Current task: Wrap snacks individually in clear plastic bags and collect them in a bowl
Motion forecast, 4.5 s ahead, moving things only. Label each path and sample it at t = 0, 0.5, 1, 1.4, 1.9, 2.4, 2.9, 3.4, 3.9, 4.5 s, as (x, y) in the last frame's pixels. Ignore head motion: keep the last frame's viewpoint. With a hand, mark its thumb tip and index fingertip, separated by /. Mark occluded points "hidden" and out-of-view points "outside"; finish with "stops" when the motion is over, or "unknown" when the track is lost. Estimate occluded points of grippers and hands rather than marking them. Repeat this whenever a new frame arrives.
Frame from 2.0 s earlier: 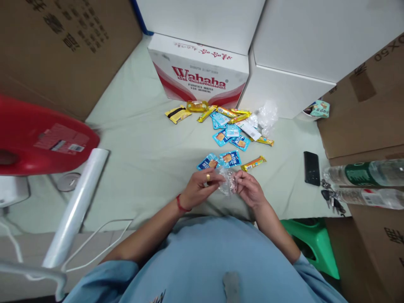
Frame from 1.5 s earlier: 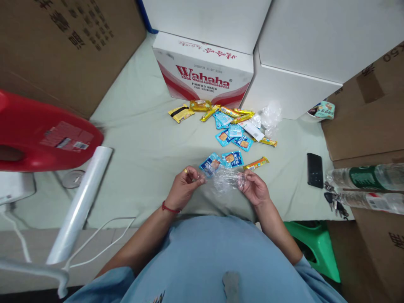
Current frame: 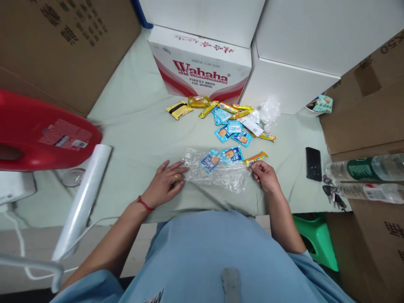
clear plastic wrap sheet: (218, 172) (216, 170) (204, 171) (212, 181) (202, 177) (204, 188) (204, 184) (209, 190) (195, 182) (198, 176)
left hand: (184, 184)/(183, 186) (185, 177)/(176, 184) (220, 177)/(215, 177) (211, 181)/(209, 178) (180, 176)/(178, 178) (177, 184)/(178, 169) (178, 171)/(182, 175) (199, 181)/(194, 176) (159, 165)/(163, 173) (187, 167)/(190, 155)
right hand: (251, 166)/(253, 168) (256, 167)/(257, 169) (215, 208)/(212, 209) (242, 178)/(239, 169) (222, 163)/(225, 165) (234, 180)/(230, 167) (229, 171)/(229, 172) (222, 161)/(224, 167) (228, 158)/(232, 164) (235, 147)/(235, 147)

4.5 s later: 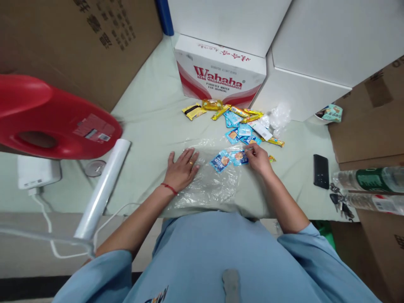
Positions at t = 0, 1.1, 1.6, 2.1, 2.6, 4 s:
golden yellow snack packet: (212, 105) (210, 104) (223, 145) (210, 177) (207, 181) (207, 174)
right hand: (245, 150)/(245, 150) (217, 108)/(214, 101) (230, 146)/(229, 151) (216, 184)/(209, 171) (211, 186)/(204, 177) (216, 184)/(210, 170)

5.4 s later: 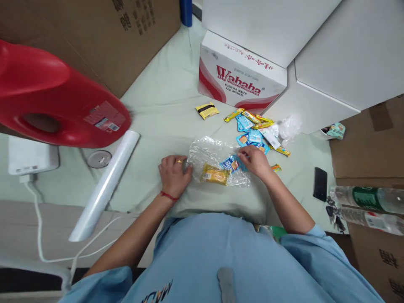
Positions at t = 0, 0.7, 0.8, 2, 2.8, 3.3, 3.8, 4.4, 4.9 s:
clear plastic wrap sheet: (216, 162) (204, 167) (203, 171) (207, 170) (235, 174) (311, 153) (306, 146) (301, 139) (301, 139)
golden yellow snack packet: (215, 174) (208, 172) (207, 173) (204, 170) (232, 173) (310, 153) (306, 146) (301, 139) (301, 139)
clear plastic wrap sheet: hidden hidden hidden hidden hidden hidden hidden (288, 146) (253, 174)
left hand: (190, 165)/(186, 159) (194, 159)/(192, 158) (189, 159)/(189, 159) (209, 186)/(213, 185) (231, 172)/(226, 166) (222, 177)/(218, 171) (195, 187)/(193, 181) (194, 187)/(194, 184) (253, 179)/(248, 174)
right hand: (238, 155)/(238, 155) (217, 175)/(208, 172) (218, 186)/(205, 180) (208, 159)/(205, 161) (243, 168)/(237, 164) (315, 155)/(316, 156) unknown

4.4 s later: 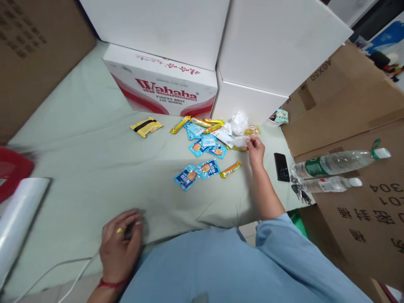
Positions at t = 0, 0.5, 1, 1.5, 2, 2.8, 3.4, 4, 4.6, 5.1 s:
clear plastic wrap sheet: (242, 141) (205, 182) (193, 183) (194, 190) (192, 185) (194, 189) (199, 188) (192, 192) (195, 195) (180, 184)
left hand: (141, 220)/(143, 216) (205, 188)/(201, 184) (179, 181)/(172, 183) (179, 183)/(173, 183) (176, 184)/(172, 188) (180, 186)/(175, 188) (196, 195)/(191, 187) (172, 190)/(177, 191) (170, 191)/(174, 194) (168, 184)/(166, 188)
right hand: (246, 140)/(245, 140) (211, 185)/(206, 185) (211, 195)/(206, 197) (211, 184)/(208, 182) (196, 188)/(200, 189) (209, 188)/(209, 184) (203, 192)/(205, 189) (214, 181)/(216, 181) (210, 183)/(212, 184) (215, 180)/(216, 179)

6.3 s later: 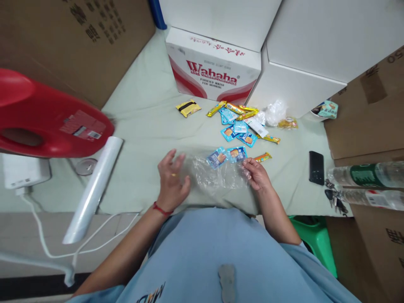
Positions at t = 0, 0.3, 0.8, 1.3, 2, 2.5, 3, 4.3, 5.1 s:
clear plastic wrap sheet: (220, 173) (231, 175) (215, 175) (206, 174) (214, 165) (218, 162) (212, 168) (214, 167) (217, 173)
yellow snack packet with black stripe: (188, 108) (188, 108) (188, 108) (188, 108) (188, 108) (188, 108) (188, 108) (222, 168) (219, 176)
left hand: (191, 175)/(187, 158) (215, 172)/(217, 174) (191, 159)/(190, 166) (172, 176)/(171, 174) (190, 147)/(190, 156) (196, 166)/(192, 154) (194, 172)/(197, 161) (212, 173)/(222, 170) (207, 178)/(212, 167)
right hand: (243, 162)/(246, 164) (250, 165)/(251, 166) (244, 167)/(248, 153) (226, 162)/(226, 161) (241, 160)/(242, 163) (244, 159)/(245, 162) (240, 180)/(234, 177) (242, 192)/(234, 188) (252, 156)/(243, 148)

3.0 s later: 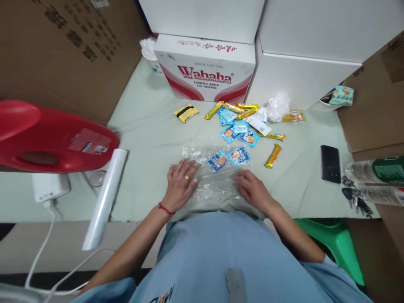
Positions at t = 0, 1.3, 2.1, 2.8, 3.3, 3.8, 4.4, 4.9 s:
yellow snack packet with black stripe: (186, 112) (223, 172) (219, 181) (221, 178) (222, 178) (222, 178) (218, 180) hidden
blue snack sachet: (239, 156) (239, 156) (239, 156) (240, 160) (239, 163) (240, 161) (230, 174) (214, 180)
left hand: (194, 179)/(197, 166) (213, 177)/(223, 174) (207, 183)/(212, 172) (214, 184)/(219, 172) (214, 184)/(219, 172) (214, 183)/(219, 172) (209, 178)/(214, 165) (200, 179)/(205, 166)
right hand: (241, 184)/(235, 180) (245, 196)/(236, 192) (254, 156)/(244, 148) (244, 160)/(243, 154) (258, 158)/(257, 158) (245, 166)/(251, 163) (238, 182)/(238, 187) (217, 189)/(210, 174)

